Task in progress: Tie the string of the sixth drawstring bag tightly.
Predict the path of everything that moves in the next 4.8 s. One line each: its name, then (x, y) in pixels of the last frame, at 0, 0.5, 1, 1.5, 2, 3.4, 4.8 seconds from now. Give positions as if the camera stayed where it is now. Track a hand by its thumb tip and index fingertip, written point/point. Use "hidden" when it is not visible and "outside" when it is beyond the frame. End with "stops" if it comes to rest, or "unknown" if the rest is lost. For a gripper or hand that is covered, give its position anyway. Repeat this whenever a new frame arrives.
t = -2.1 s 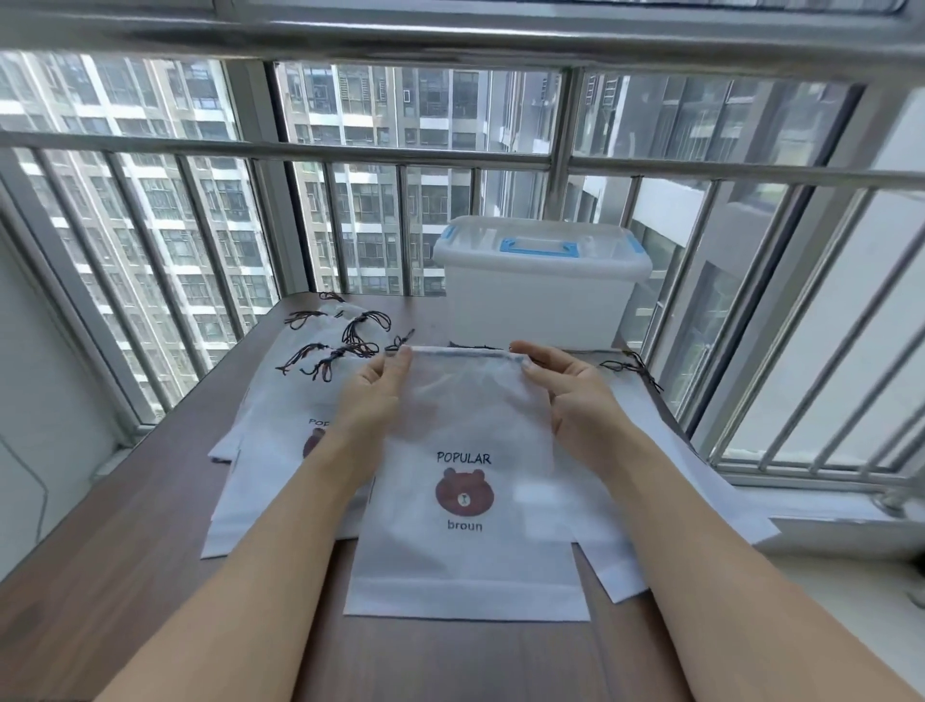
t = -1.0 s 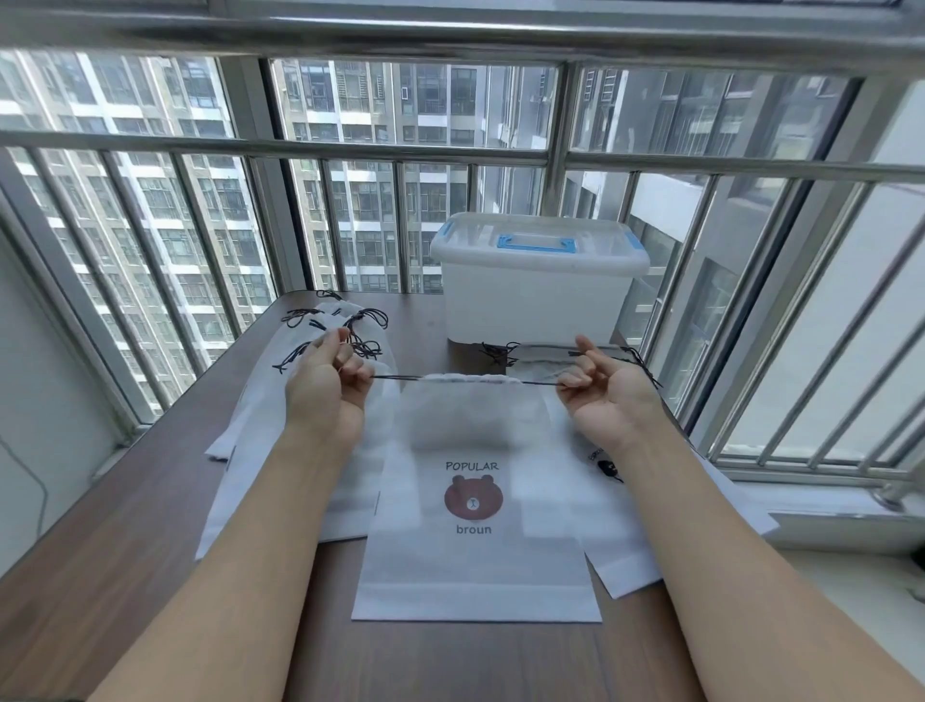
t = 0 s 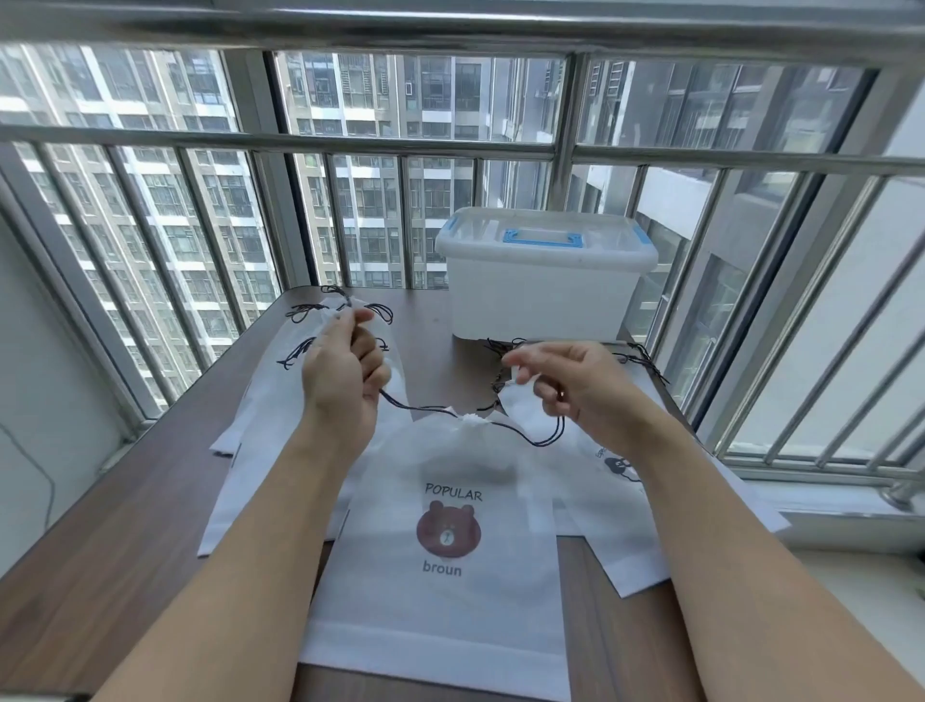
white drawstring bag with brown bear print: (449, 527) (463, 533) (479, 541) (482, 543) (478, 535) (468, 477) (480, 494)
left hand: (353, 313)/(370, 320) (455, 345)/(463, 368) (487, 365)/(490, 391) (475, 363)/(499, 379) (434, 332)/(473, 329) (348, 318)/(361, 352) (499, 394)/(498, 385)
right hand: (519, 357)/(504, 366) (492, 367)/(448, 336) (489, 376)/(457, 324) (490, 361)/(487, 364) (476, 393)/(474, 402) (582, 328)/(573, 331) (501, 377)/(505, 387)

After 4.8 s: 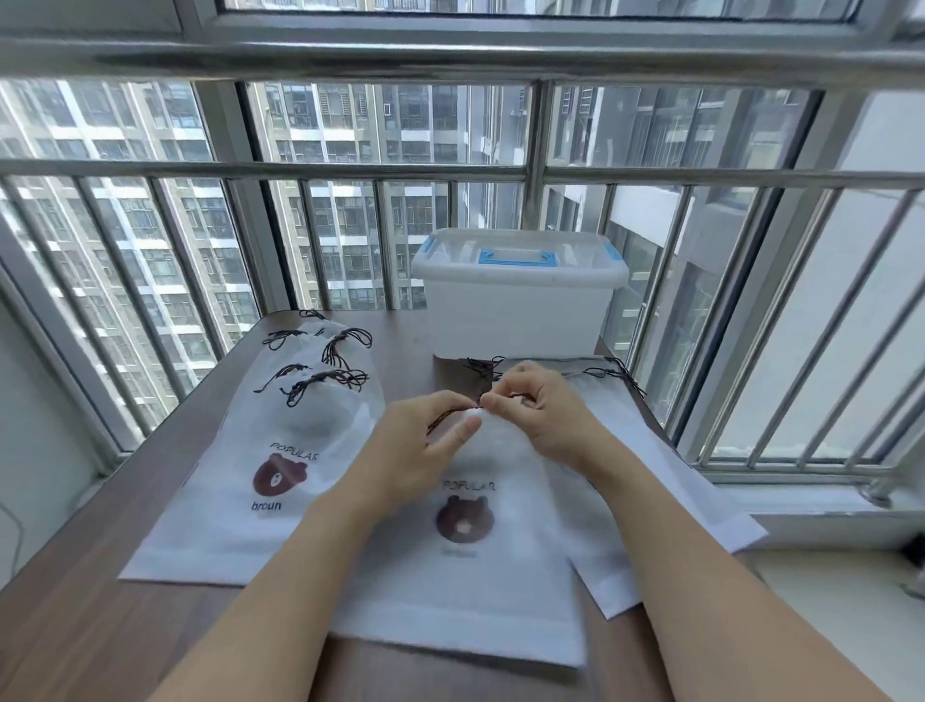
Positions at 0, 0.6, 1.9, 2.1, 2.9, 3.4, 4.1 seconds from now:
white drawstring bag with brown bear print: (464, 518) (505, 540) (482, 549) (483, 561) (500, 572) (502, 563) (488, 574)
left hand: (479, 416)/(478, 407) (455, 409)/(470, 427) (459, 393)/(476, 412) (462, 396)/(486, 421) (474, 407)/(482, 438) (473, 405)/(494, 420) (483, 418)/(488, 429)
right hand: (480, 398)/(485, 409) (481, 405)/(518, 433) (494, 406)/(510, 434) (459, 408)/(475, 445) (479, 421)/(465, 414) (483, 400)/(477, 396) (492, 390)/(516, 410)

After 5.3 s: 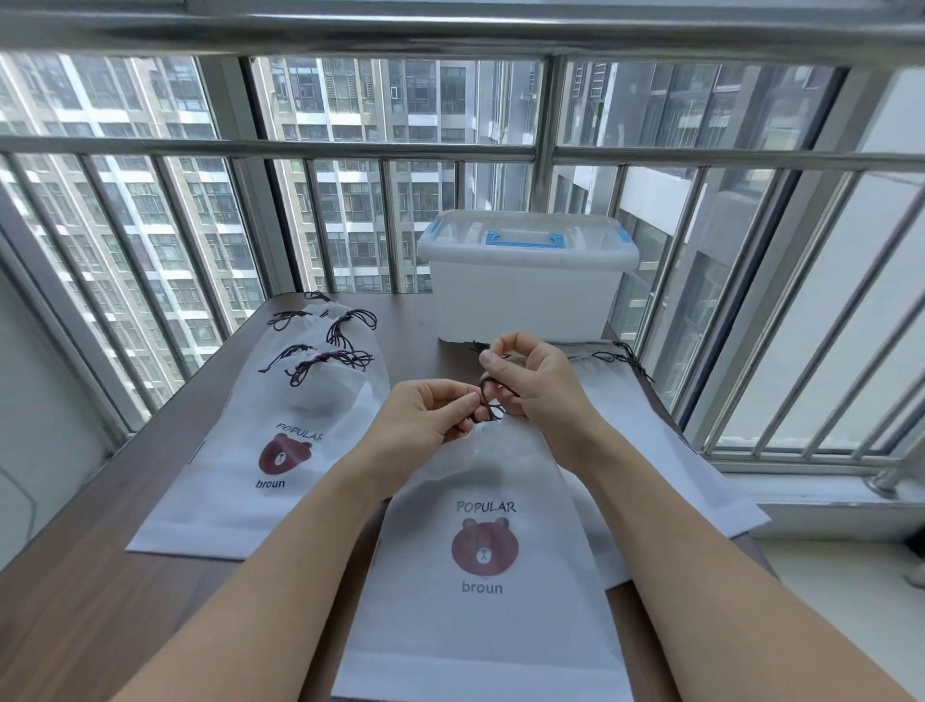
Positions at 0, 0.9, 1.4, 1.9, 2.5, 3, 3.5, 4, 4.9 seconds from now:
white drawstring bag with brown bear print: (484, 546) (494, 538) (492, 533) (486, 521) (488, 516) (494, 509) (482, 517) stops
left hand: (480, 396)/(490, 401) (448, 382)/(474, 400) (480, 392)/(483, 403) (458, 387)/(459, 378) (457, 382)/(463, 390) (467, 388)/(469, 388) (470, 390)/(475, 385) (470, 384)/(475, 377) (475, 387)/(482, 385)
right hand: (481, 358)/(492, 360) (475, 387)/(476, 392) (472, 396)/(478, 400) (482, 404)/(474, 392) (479, 401)/(473, 399) (469, 402)/(488, 403) (466, 406)/(461, 414) (479, 397)/(466, 384) (483, 387)/(487, 399)

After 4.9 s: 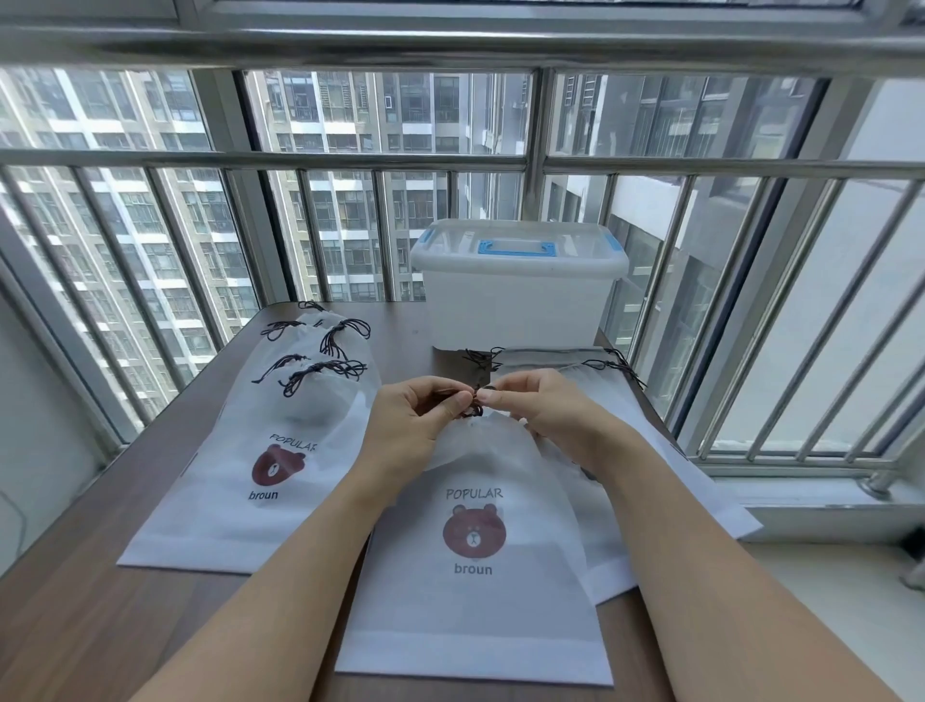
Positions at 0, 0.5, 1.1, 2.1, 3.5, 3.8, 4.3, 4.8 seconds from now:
white drawstring bag with brown bear print: (474, 530) (476, 531) (485, 523) (472, 544) (470, 529) (479, 521) (455, 504) (452, 508)
left hand: (468, 396)/(475, 394) (456, 386)/(461, 387) (458, 388)/(466, 384) (472, 398)/(478, 396) (474, 406)/(473, 395) (467, 399)/(457, 388) (458, 392)/(463, 387) (477, 404)/(477, 396)
right hand: (476, 395)/(480, 407) (474, 392)/(455, 396) (456, 400)/(457, 405) (490, 416)/(489, 428) (460, 407)/(465, 416) (465, 412)/(466, 414) (466, 393)/(458, 401) (465, 388)/(463, 400)

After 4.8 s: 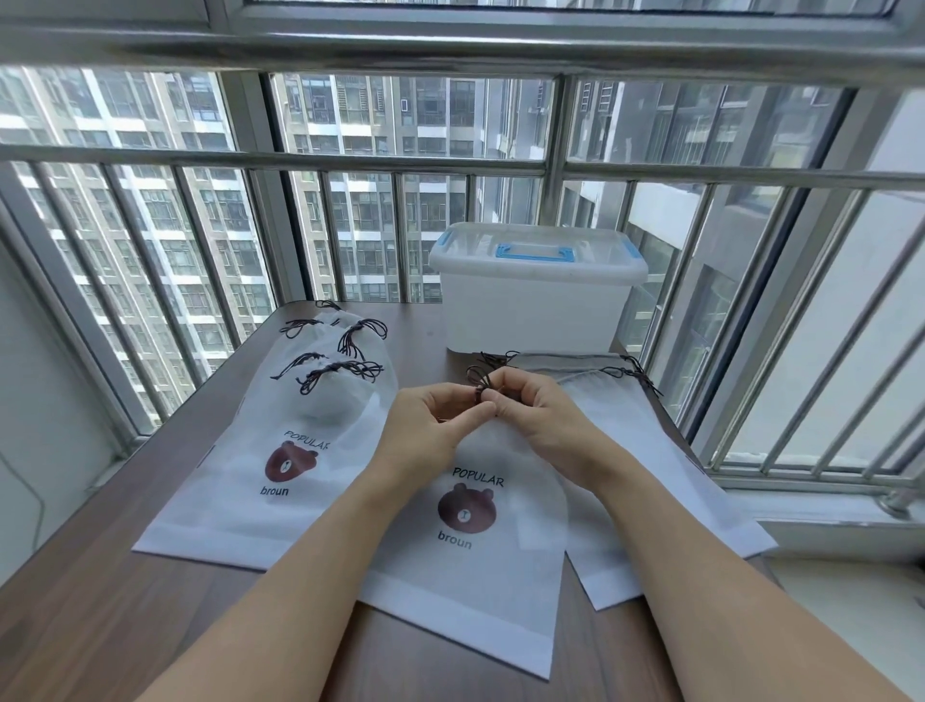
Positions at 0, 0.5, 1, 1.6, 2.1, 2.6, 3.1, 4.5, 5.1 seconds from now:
white drawstring bag with brown bear print: (465, 510) (498, 503) (481, 513) (477, 525) (471, 526) (480, 520) (495, 524) (470, 508) (418, 450)
left hand: (493, 407)/(493, 399) (474, 394)/(486, 398) (462, 386)/(464, 396) (466, 392)/(452, 375) (473, 408)/(486, 394) (474, 395)/(482, 410) (480, 398)/(483, 405) (448, 374)/(452, 380) (411, 341)/(402, 352)
right hand: (482, 391)/(479, 402) (482, 385)/(485, 401) (489, 382)/(494, 401) (475, 398)/(478, 416) (477, 405)/(475, 412) (482, 399)/(495, 402) (488, 391)/(486, 402) (491, 389)/(506, 409) (531, 405)/(531, 367)

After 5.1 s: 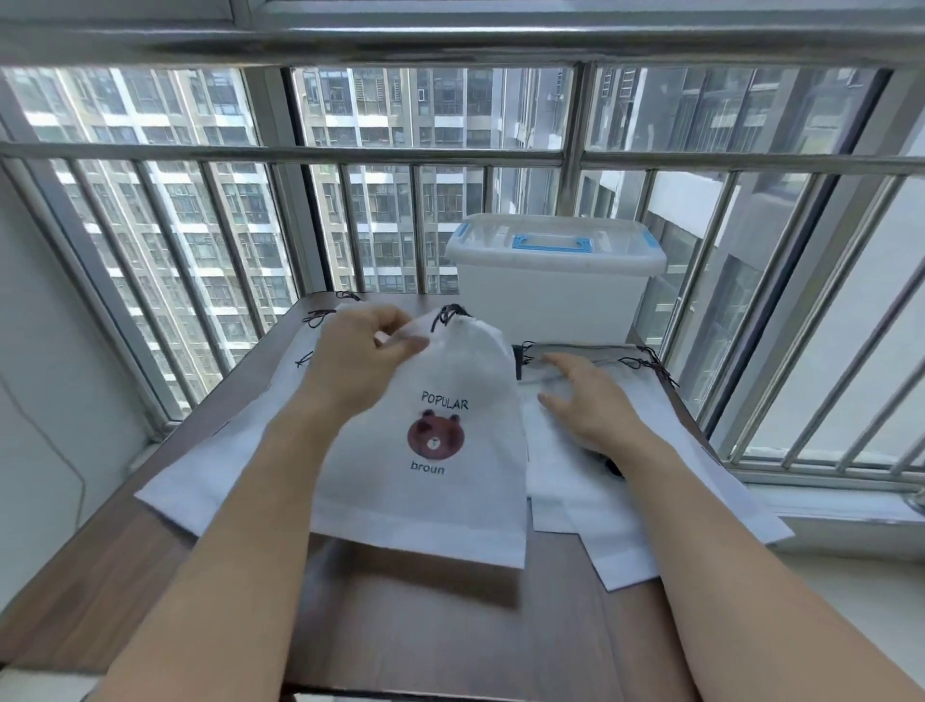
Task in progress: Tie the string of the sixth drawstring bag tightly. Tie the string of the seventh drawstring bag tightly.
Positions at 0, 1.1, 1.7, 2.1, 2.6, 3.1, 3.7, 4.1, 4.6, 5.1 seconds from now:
white drawstring bag with brown bear print: (434, 436) (348, 430) (374, 428) stops
white drawstring bag with black bow print: (630, 463) (524, 451) (566, 467) (550, 484) (531, 530) (488, 515) (542, 505) (539, 514) (523, 492) (512, 500)
left hand: (428, 331)/(419, 341) (330, 369)/(307, 376) (511, 378)/(489, 345) (485, 391)/(496, 374) (426, 344)/(447, 363) (437, 358)/(444, 370) (387, 331)/(394, 354) (399, 349)/(381, 381) (380, 332)/(346, 374) (455, 406)/(438, 431)
right hand: (545, 395)/(545, 358) (499, 374)/(489, 366) (523, 380)/(535, 364) (504, 376)/(522, 368) (522, 380)/(539, 398) (524, 360)/(566, 397) (620, 321)/(629, 351) (590, 330)/(621, 358) (624, 337)/(655, 357) (513, 427)/(556, 438)

